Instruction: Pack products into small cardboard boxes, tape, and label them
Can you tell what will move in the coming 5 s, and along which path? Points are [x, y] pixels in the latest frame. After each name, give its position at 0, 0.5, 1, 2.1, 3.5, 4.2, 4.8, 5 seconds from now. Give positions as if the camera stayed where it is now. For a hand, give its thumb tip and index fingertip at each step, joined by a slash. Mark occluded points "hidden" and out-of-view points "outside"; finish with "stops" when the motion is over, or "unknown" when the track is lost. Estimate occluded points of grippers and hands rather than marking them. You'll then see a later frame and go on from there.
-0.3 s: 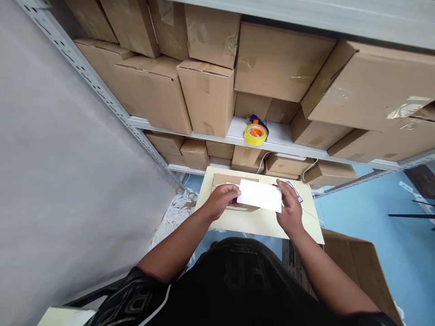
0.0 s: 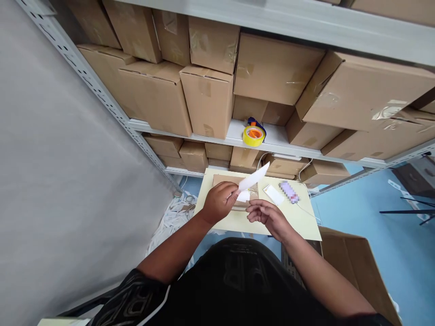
white shipping label: [253, 178] [268, 189] [273, 192] [272, 193] [249, 205] [248, 204] [248, 196] [249, 195]
white label backing paper: hidden hidden hidden hidden hidden [234, 196] [158, 222] hidden
left hand: [239, 193]/[240, 193] [240, 196]/[241, 195] [245, 198]/[243, 202] [249, 203]/[247, 205] [248, 208]/[249, 212] [234, 214]/[234, 216] [154, 228]/[151, 232] [139, 235]/[134, 240]
right hand: [260, 204]/[251, 201] [262, 193]/[260, 186] [264, 201]/[263, 192] [265, 201]/[263, 195] [251, 203]/[252, 200] [260, 199]/[257, 202] [257, 195]/[256, 196] [256, 195]/[254, 197]

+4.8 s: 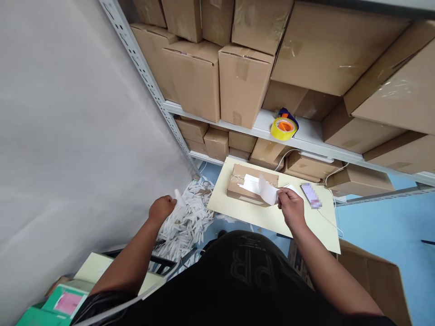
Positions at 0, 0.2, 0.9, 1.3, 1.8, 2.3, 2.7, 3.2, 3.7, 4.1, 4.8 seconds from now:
taped brown cardboard parcel: [251, 186] [251, 186] [251, 186] [251, 186] [252, 183] [260, 179] [321, 194] outside outside [405, 309] hidden
white shipping label: [268, 189] [269, 188] [257, 184] [255, 181] [253, 184] [262, 181] [320, 196] outside outside [405, 309] hidden
left hand: [175, 202]/[173, 205] [162, 205]/[158, 208] [240, 184]/[239, 193] [243, 179]/[241, 182] [237, 178]/[231, 172] [243, 180]/[241, 172] [301, 185]/[297, 176] [430, 258]/[414, 244] outside [434, 259]/[418, 258] [326, 250]/[317, 244]
right hand: [278, 190]/[276, 191] [277, 190]/[275, 191] [273, 196]/[271, 192] [266, 194]/[262, 190] [271, 192]/[273, 188] [289, 190]/[284, 189] [361, 223]/[346, 216] outside outside outside [383, 259]/[364, 254]

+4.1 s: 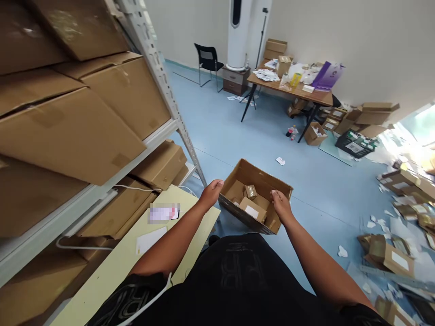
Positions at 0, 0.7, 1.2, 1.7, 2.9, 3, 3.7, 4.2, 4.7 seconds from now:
left hand: [222, 182]/[225, 183] [182, 316]/[184, 304] outside unknown
right hand: [274, 191]/[270, 191] [214, 225]/[214, 226] outside outside unknown

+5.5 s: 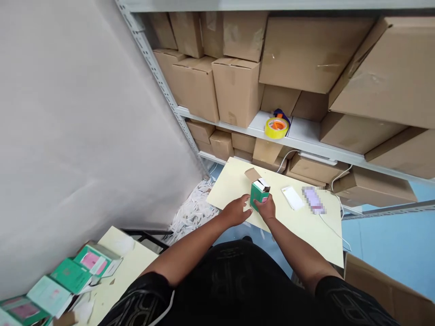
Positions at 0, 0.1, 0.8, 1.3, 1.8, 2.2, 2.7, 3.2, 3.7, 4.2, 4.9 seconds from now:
green and pink product box: [259, 193] [261, 190] [260, 185] [261, 187] [261, 190] [261, 189] [260, 186] [270, 183] [280, 181] stops
white bottle with metallic lid: hidden hidden hidden [259, 185] [261, 189] [263, 189] [260, 179] [244, 167] [247, 185] [254, 185] [256, 173]
left hand: [251, 211]/[251, 196] [258, 203]/[256, 187] [257, 188]/[260, 177] [250, 183]/[253, 176] [260, 187]/[259, 187] [263, 194]/[259, 188] [258, 184]/[260, 177] [239, 165]/[241, 157] [244, 179]/[249, 175] [252, 186]/[254, 170] [259, 176]/[255, 169]
right hand: [255, 200]/[263, 196] [257, 197]/[264, 194] [260, 188]/[261, 190] [259, 188]/[266, 185] [267, 193]/[263, 192] [263, 197]/[264, 187] [256, 194]/[261, 185] unknown

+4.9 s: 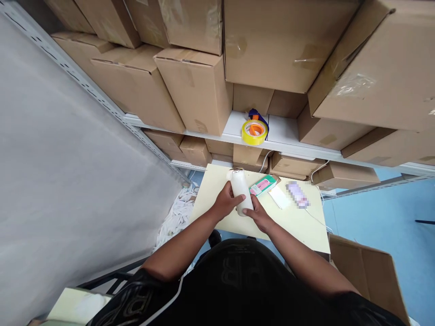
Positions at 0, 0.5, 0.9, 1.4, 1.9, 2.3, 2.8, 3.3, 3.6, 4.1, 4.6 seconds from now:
green and pink product box: [263, 186] [263, 186] [263, 186] [263, 186] [263, 186] [262, 186] [260, 186] [258, 187] [263, 183] [254, 185] [251, 190]
white bottle with metallic lid: [241, 191] [251, 191] [266, 196] [270, 197] [261, 190] [257, 199] [283, 204] [291, 207] [290, 200] [277, 182] [272, 186]
left hand: [245, 196]/[240, 185] [256, 195]/[250, 184] [275, 200]/[262, 188] [281, 199]/[264, 187] [270, 199]/[254, 184] [253, 198]/[262, 194] [267, 177]/[263, 180] [272, 172]/[267, 172] [264, 173]/[263, 177] [256, 192]/[254, 194] [255, 197]/[253, 199]
right hand: [243, 209]/[243, 197] [256, 209]/[256, 199] [274, 217]/[271, 203] [275, 222]/[275, 203] [258, 215]/[264, 197] [279, 193]/[274, 174] [290, 198]/[296, 191] [295, 204]/[299, 196] [296, 197]/[300, 190] [284, 184]/[295, 172] [272, 190]/[284, 176]

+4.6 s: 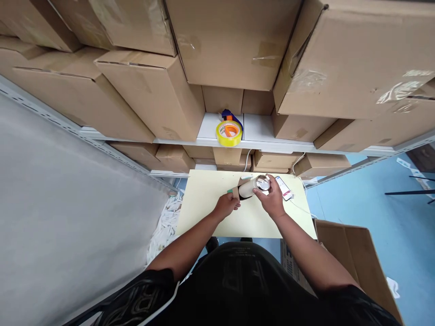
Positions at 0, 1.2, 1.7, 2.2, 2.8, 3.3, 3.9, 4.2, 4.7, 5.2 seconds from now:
green and pink product box: [237, 192] [241, 207] [242, 201] [243, 202] [242, 203] [241, 205] [234, 211] [214, 190] [204, 180] [206, 177]
white bottle with metallic lid: [254, 187] [243, 209] hidden hidden hidden hidden hidden hidden hidden hidden
left hand: [240, 199]/[239, 201] [236, 216]/[236, 210] [235, 206]/[240, 190] [239, 208]/[241, 201] [240, 211]/[241, 203] [235, 214]/[240, 207] [231, 221]/[225, 202] unknown
right hand: [254, 190]/[264, 175] [247, 205]/[247, 200] [248, 209]/[249, 194] [251, 208]/[248, 197] [249, 212]/[248, 195] [245, 214]/[247, 196] [237, 221]/[235, 206] [216, 203]/[216, 189] [206, 192]/[207, 180] [208, 191]/[210, 176]

